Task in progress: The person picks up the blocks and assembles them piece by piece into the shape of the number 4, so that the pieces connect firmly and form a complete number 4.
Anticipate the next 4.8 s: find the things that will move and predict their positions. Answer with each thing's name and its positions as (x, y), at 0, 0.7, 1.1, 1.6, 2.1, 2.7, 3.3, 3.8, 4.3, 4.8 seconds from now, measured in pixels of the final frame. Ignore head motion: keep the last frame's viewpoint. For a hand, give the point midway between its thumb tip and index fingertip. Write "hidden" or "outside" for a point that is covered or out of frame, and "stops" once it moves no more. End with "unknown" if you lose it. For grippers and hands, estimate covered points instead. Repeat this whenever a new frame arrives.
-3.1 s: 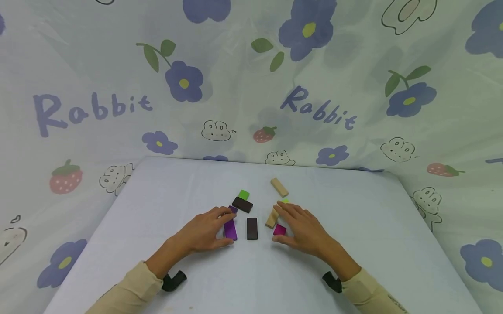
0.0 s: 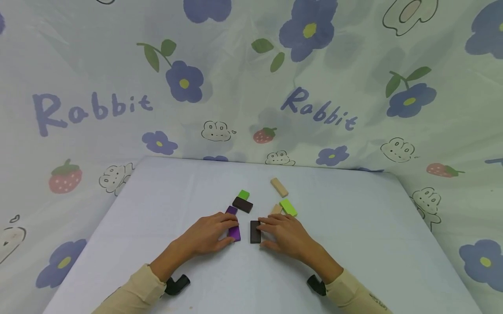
dark brown rectangular block: (255, 232) (258, 236) (258, 236) (257, 238) (257, 238) (261, 240) (263, 242) (265, 245) stops
purple rectangular block: (233, 230) (237, 231) (238, 230) (240, 228) (240, 228) (246, 226) (251, 224) (254, 223) (259, 224) (260, 224)
left hand: (227, 235) (231, 235) (232, 234) (232, 232) (233, 231) (238, 230) (244, 227) (247, 226) (252, 227) (254, 226)
right hand: (251, 239) (254, 243) (253, 241) (251, 244) (250, 242) (254, 244) (258, 245) (260, 248) stops

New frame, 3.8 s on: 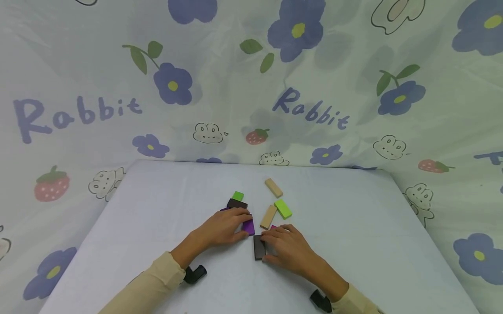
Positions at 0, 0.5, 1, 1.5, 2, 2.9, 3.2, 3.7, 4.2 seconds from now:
left hand: (241, 228) (246, 229) (248, 228) (250, 229) (250, 230) (250, 231) (250, 232) (249, 235) (248, 239)
right hand: (254, 251) (254, 253) (253, 254) (252, 255) (252, 255) (250, 256) (249, 256) (258, 245) (268, 237)

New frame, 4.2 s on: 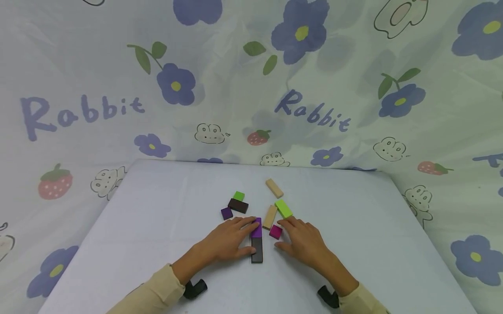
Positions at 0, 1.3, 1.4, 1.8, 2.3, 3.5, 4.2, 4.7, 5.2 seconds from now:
small magenta square block: (276, 232) (276, 232) (276, 231) (275, 229) (270, 220) (259, 214) stops
right hand: (269, 237) (268, 235) (268, 235) (268, 233) (262, 223) (250, 217) stops

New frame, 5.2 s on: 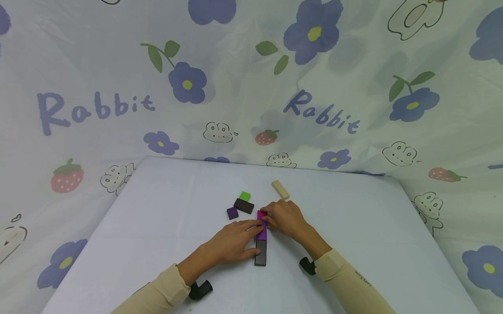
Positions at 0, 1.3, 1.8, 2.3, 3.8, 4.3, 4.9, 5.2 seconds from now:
right hand: (254, 216) (265, 220) (268, 222) (273, 223) (270, 218) stops

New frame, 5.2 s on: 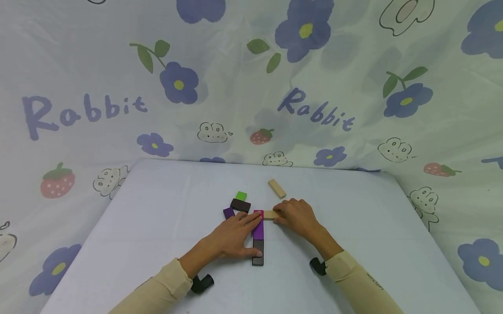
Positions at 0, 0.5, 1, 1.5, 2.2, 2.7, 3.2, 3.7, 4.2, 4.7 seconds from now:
lime green rectangular block: hidden hidden (290, 207) (293, 210) (295, 212) (294, 212) (295, 212) (294, 210) (290, 202) (280, 199)
right hand: (266, 217) (265, 217) (273, 208) (280, 209) (287, 214) (287, 214) (287, 214) (287, 212) (283, 203) (273, 200)

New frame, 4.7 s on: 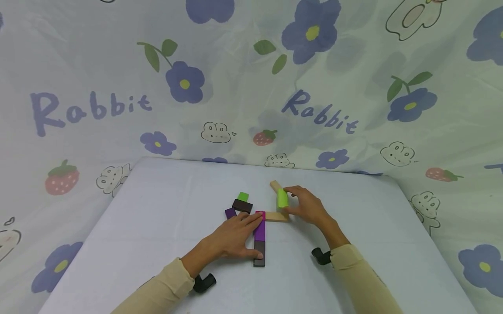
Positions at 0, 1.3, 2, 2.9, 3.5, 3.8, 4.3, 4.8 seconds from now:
lime green rectangular block: (282, 200) (267, 199) (265, 201) stops
right hand: (275, 201) (260, 200) (257, 201) stops

